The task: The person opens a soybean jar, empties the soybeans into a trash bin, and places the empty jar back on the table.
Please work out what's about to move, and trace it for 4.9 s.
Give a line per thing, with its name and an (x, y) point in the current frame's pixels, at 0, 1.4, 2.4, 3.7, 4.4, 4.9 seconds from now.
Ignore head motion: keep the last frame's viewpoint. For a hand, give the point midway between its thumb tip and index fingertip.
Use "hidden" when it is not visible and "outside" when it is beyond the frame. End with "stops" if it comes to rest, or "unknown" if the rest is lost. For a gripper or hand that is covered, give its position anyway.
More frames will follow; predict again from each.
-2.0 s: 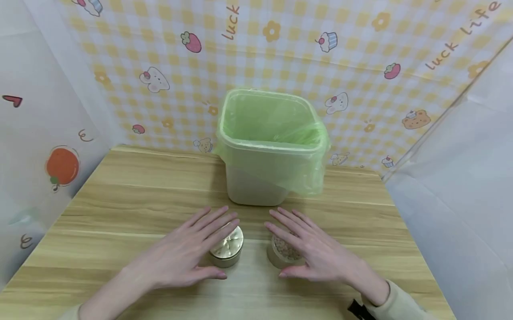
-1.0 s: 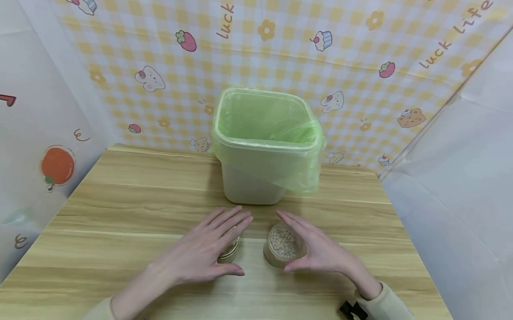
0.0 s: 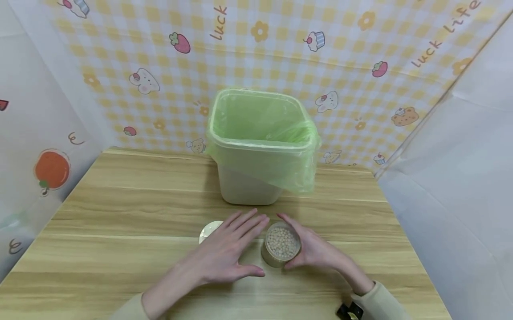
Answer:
clear plastic soybean jar: (280, 246) (275, 249) (272, 246) (266, 245) (269, 256) (265, 245)
round clear plastic lid: (282, 242) (276, 247) (272, 242) (267, 242) (271, 247) (264, 241)
left hand: (264, 248) (278, 248) (275, 244) stops
right hand: (279, 242) (271, 251) (266, 248) (263, 247) (268, 254) (262, 248)

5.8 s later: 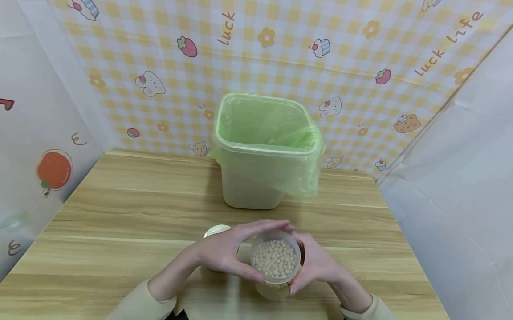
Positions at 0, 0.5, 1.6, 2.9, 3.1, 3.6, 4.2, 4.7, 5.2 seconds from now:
clear plastic soybean jar: (275, 265) (272, 261) (273, 237) (327, 235) (333, 234) (338, 232) (337, 228) (337, 225) (335, 215)
round clear plastic lid: (276, 256) (270, 256) (268, 234) (271, 244) (273, 248) (281, 264) (281, 269) (278, 271) (275, 275)
left hand: (274, 253) (277, 261) (273, 235) (276, 241) (278, 246) (283, 261) (280, 268) (278, 273) (284, 247)
right hand: (273, 265) (269, 265) (269, 242) (324, 239) (330, 236) (334, 233) (334, 231) (334, 226) (332, 216)

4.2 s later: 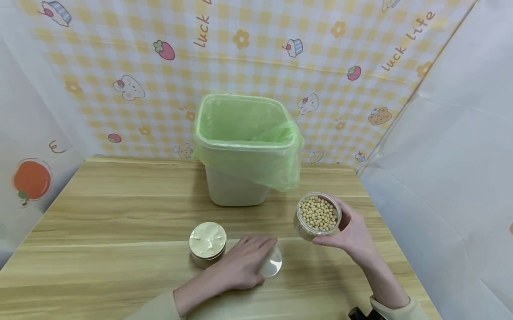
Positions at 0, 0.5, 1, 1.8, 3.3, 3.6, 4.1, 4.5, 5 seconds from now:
clear plastic soybean jar: (317, 217) (317, 214) (314, 204) (317, 169) (296, 103) (287, 98) (275, 90) (269, 90) (266, 91)
left hand: (266, 260) (265, 266) (268, 238) (237, 192) (202, 126) (203, 129) (200, 127) stops
right hand: (314, 219) (314, 215) (311, 206) (315, 167) (292, 96) (282, 90) (268, 84) (260, 88) (257, 95)

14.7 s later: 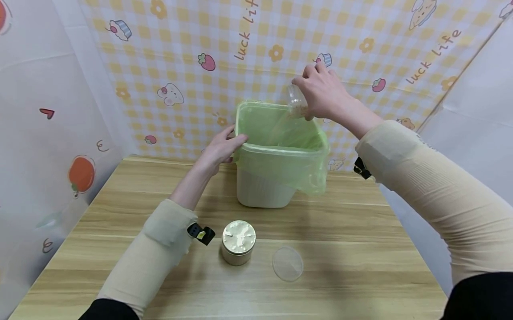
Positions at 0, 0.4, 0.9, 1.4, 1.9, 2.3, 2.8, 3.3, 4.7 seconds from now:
clear plastic soybean jar: (303, 99) (302, 98) (302, 98) (300, 96) (298, 94) (297, 95) (299, 99) (304, 99) (349, 132)
right hand: (299, 100) (299, 100) (298, 99) (299, 89) (295, 85) (294, 88) (297, 95) (302, 87) (346, 131)

